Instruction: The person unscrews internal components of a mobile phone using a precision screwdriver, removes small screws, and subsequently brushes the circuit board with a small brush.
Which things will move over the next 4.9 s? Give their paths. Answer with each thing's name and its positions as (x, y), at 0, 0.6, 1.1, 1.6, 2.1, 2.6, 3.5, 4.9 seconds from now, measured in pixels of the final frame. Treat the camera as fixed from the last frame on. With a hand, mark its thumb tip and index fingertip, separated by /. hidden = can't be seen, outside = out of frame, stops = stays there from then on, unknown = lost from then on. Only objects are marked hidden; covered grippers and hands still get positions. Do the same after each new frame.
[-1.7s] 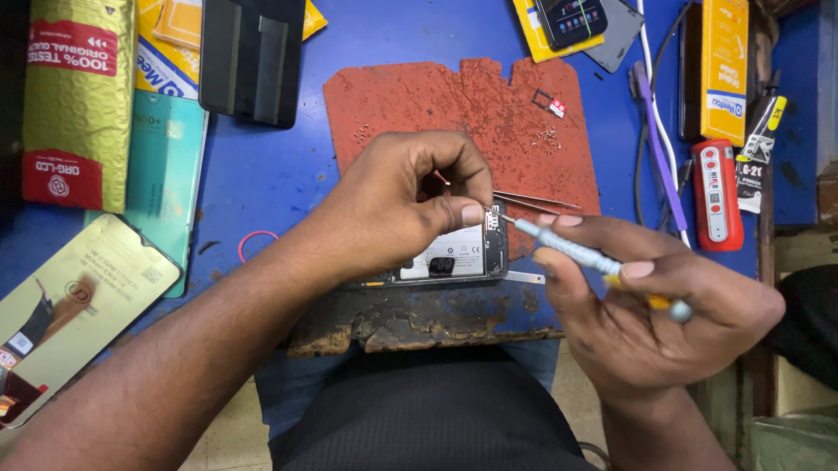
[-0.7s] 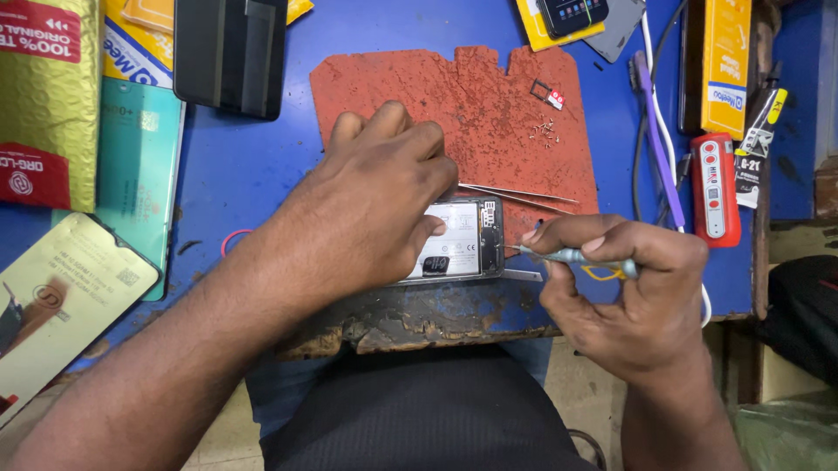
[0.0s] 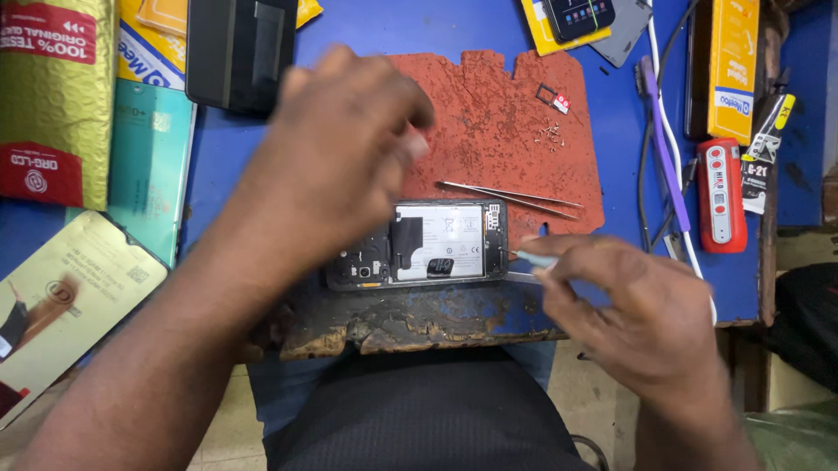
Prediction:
light blue precision screwdriver: (542, 262) (562, 248) (556, 251) (574, 240) (597, 248) (588, 246) (558, 291) (533, 281)
opened phone with exposed battery: (416, 245) (416, 245) (416, 245) (416, 245) (416, 245) (416, 245) (455, 242) (454, 243)
left hand: (414, 151)/(417, 129) (342, 122)/(341, 126) (423, 119)/(385, 123) (462, 198)/(452, 179) (483, 220)/(465, 197) (482, 259)/(472, 210) (452, 276)/(468, 191) (448, 272)/(461, 195)
right hand: (534, 268)/(579, 249) (532, 260)/(571, 230) (532, 266)/(564, 241) (536, 255)/(597, 214) (554, 240)/(655, 233) (539, 244)/(653, 234) (528, 291)/(593, 280) (523, 291)/(559, 270)

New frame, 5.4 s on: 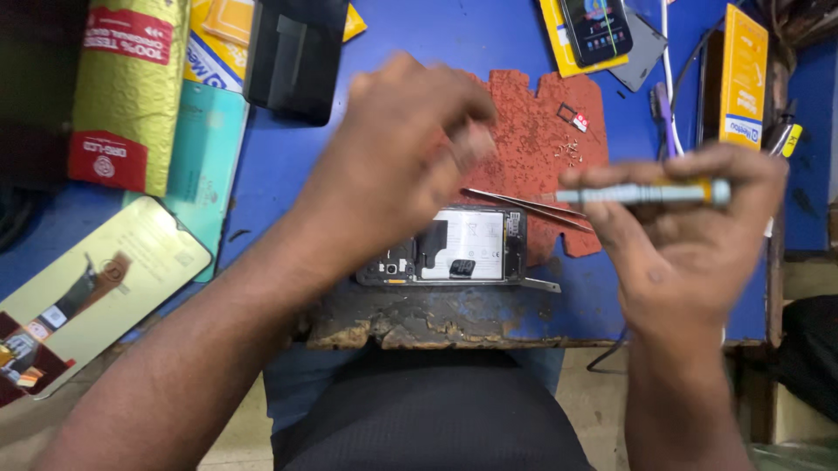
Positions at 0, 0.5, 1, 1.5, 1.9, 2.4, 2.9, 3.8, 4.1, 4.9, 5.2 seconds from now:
light blue precision screwdriver: (635, 194) (474, 99) (559, 124) (603, 152) (591, 170) (546, 180) (438, 202) (400, 207) (391, 188) (414, 175) (472, 99)
tiny screw: hidden hidden (449, 140) (479, 160) (478, 165) hidden hidden hidden hidden hidden hidden
left hand: (477, 154)/(475, 129) outside/(349, 23) (431, 138)/(435, 107) (480, 174)/(468, 156) (475, 179)/(456, 163) (473, 150)/(454, 108) outside/(327, 37) outside/(302, 12) outside/(303, 1) outside outside
right hand: (587, 192)/(671, 163) (449, 113)/(495, 70) (522, 130)/(606, 98) (563, 155)/(656, 138) (548, 171)/(632, 151) (508, 192)/(589, 146) (422, 208)/(445, 173) (367, 213)/(369, 175) (366, 208)/(373, 173) (395, 184)/(417, 142) (448, 116)/(499, 60)

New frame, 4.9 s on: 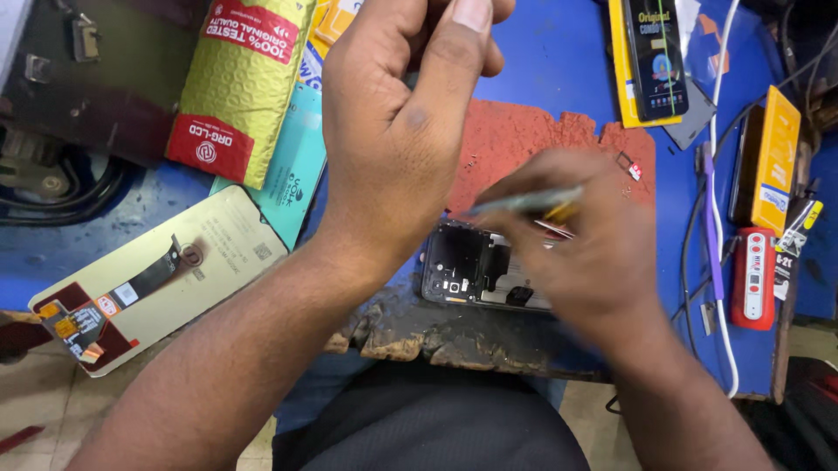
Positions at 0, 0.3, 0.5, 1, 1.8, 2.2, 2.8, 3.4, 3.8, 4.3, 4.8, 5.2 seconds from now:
light blue precision screwdriver: (521, 203) (575, 141) (563, 143) (626, 206) (699, 219) (704, 221) (680, 212) (505, 296) (485, 292) (462, 297) (466, 293) (456, 296)
opened phone with exposed battery: (495, 268) (495, 268) (495, 268) (495, 268) (495, 268) (495, 268) (495, 268) (500, 251) (498, 248) (501, 251) (501, 252) (499, 257)
tiny screw: hidden hidden (474, 156) (509, 211) (609, 199) (603, 197) hidden hidden hidden hidden hidden hidden
left hand: (476, 0)/(496, 22) (483, 3)/(507, 30) (473, 4)/(500, 32) (517, 113)/(534, 107) (583, 214)/(569, 189) (579, 209)/(562, 187) (589, 252)/(554, 197) (479, 225)/(485, 227) (483, 228)/(487, 220) (473, 184)/(514, 146) (474, 226)/(520, 125) (473, 228)/(519, 124)
right hand: (493, 206)/(538, 174) (545, 151)/(615, 112) (535, 149)/(598, 114) (601, 208)/(685, 183) (664, 218)/(762, 212) (659, 225)/(758, 224) (637, 222)/(740, 204) (482, 300)/(531, 282) (465, 299)/(513, 281) (454, 311)/(478, 292) (443, 309)/(476, 284) (448, 321)/(473, 300)

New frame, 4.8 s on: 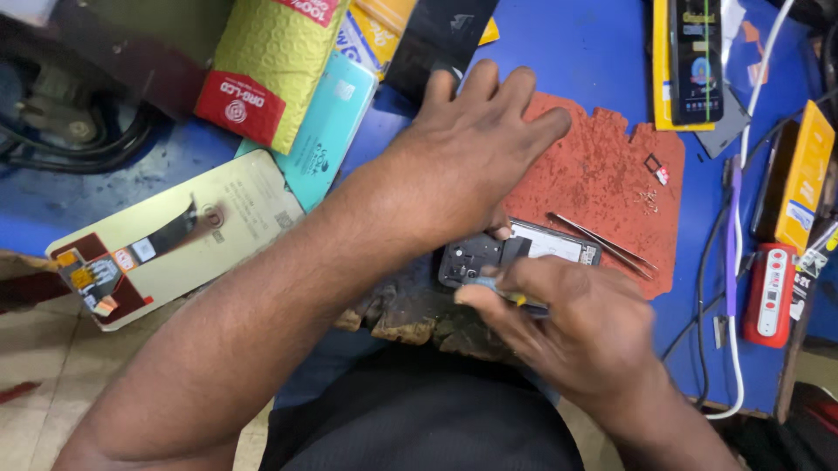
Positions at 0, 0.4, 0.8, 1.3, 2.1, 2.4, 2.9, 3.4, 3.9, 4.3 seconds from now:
light blue precision screwdriver: (495, 287) (481, 289) (475, 302) (598, 137) (699, 196) (703, 198) (705, 202) (713, 204) (700, 201) (699, 204)
opened phone with exposed battery: (520, 249) (517, 254) (517, 258) (505, 265) stops
left hand: (497, 220)/(560, 120) (497, 222)/(559, 119) (491, 220)/(556, 119) (512, 77)/(523, 65) (581, 205)/(569, 181) (578, 200)/(568, 187) (579, 200)/(570, 189) (567, 200)/(557, 188) (572, 199)/(564, 183) (571, 197)/(564, 185)
right hand: (468, 301)/(509, 277) (469, 314)/(500, 294) (476, 318)/(499, 298) (566, 147)/(634, 116) (669, 191)/(761, 188) (671, 193)/(762, 193) (668, 193)/(763, 196) (678, 197)/(775, 203) (666, 196)/(761, 200) (659, 195)/(758, 205)

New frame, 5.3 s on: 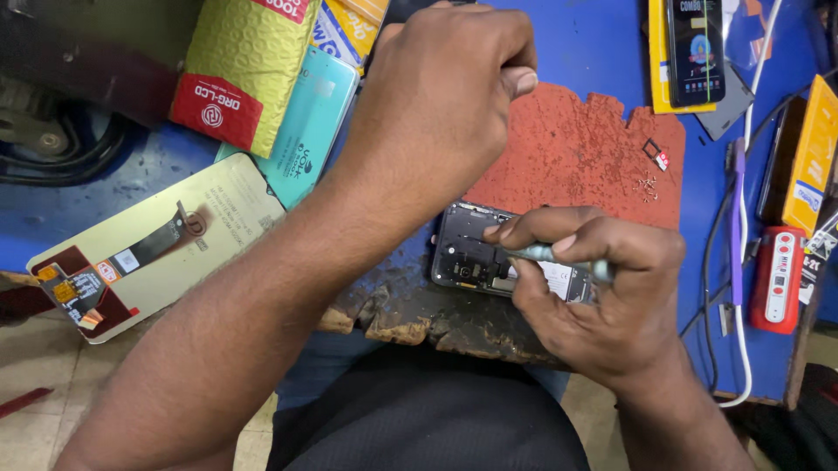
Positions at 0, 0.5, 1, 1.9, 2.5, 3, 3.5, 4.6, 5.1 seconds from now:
light blue precision screwdriver: (542, 253) (520, 240) (494, 243) (475, 257) (724, 193) (730, 198) (708, 187) (483, 266) (453, 279)
left hand: (535, 69)/(512, 78) (539, 65)/(515, 74) (534, 73)/(522, 73) (563, 122)/(528, 106) (575, 169)/(541, 142) (583, 178)/(544, 148) (565, 200)/(552, 162) (490, 29)/outside (482, 27)/outside
right hand: (514, 255)/(567, 238) (491, 259)/(536, 219) (478, 251)/(520, 214) (477, 264)/(505, 233) (683, 177)/(783, 162) (683, 195)/(737, 178) (661, 192)/(766, 172) (466, 271)/(510, 250) (466, 308)/(476, 290)

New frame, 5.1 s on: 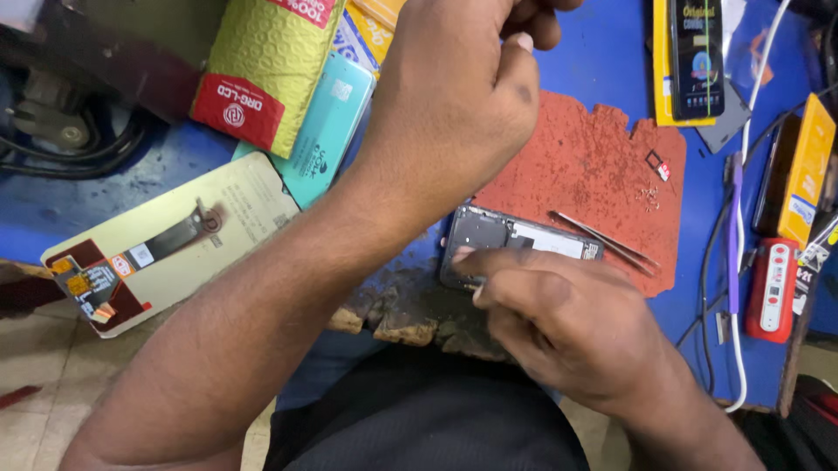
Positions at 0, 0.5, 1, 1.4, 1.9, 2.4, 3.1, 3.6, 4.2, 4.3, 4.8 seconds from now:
light blue precision screwdriver: (478, 281) (492, 268) (690, 229) (681, 277) stops
opened phone with exposed battery: (519, 242) (519, 242) (519, 242) (519, 242) (560, 282) (550, 256) (571, 255) (546, 248) stops
metal tweezers: (608, 242) (608, 242) (608, 242) (608, 242) (642, 270) (663, 312) (652, 310) stops
black and white glue tube with yellow cap: (809, 271) (809, 271) (809, 271) (809, 271) (809, 271) (809, 271) (816, 270) (643, 310) (532, 354) (502, 309) (428, 164)
red handheld tool with white button panel: (773, 290) (773, 290) (773, 290) (773, 290) (773, 290) (773, 290) (773, 290) (773, 290) (773, 290) (773, 290) (797, 333)
left hand: (519, 39)/outside (534, 39)/(570, 16) (541, 42)/(587, 3) (663, 74)/(716, 78) (591, 334)/(632, 270) (586, 312)/(617, 246) (556, 281)/(599, 255) (547, 345)/(581, 299) (489, 367)/(499, 320) (459, 331)/(463, 282) (390, 211)/(411, 143)
right hand: (491, 310)/(506, 291) (483, 284)/(509, 261) (708, 232)/(753, 220) (706, 294)/(718, 286) (691, 308)/(702, 291) (719, 352)/(732, 339) (812, 275)/outside (695, 339)/(715, 311) (586, 390)/(523, 327) (622, 343)/(595, 281) (766, 344)/(814, 325)

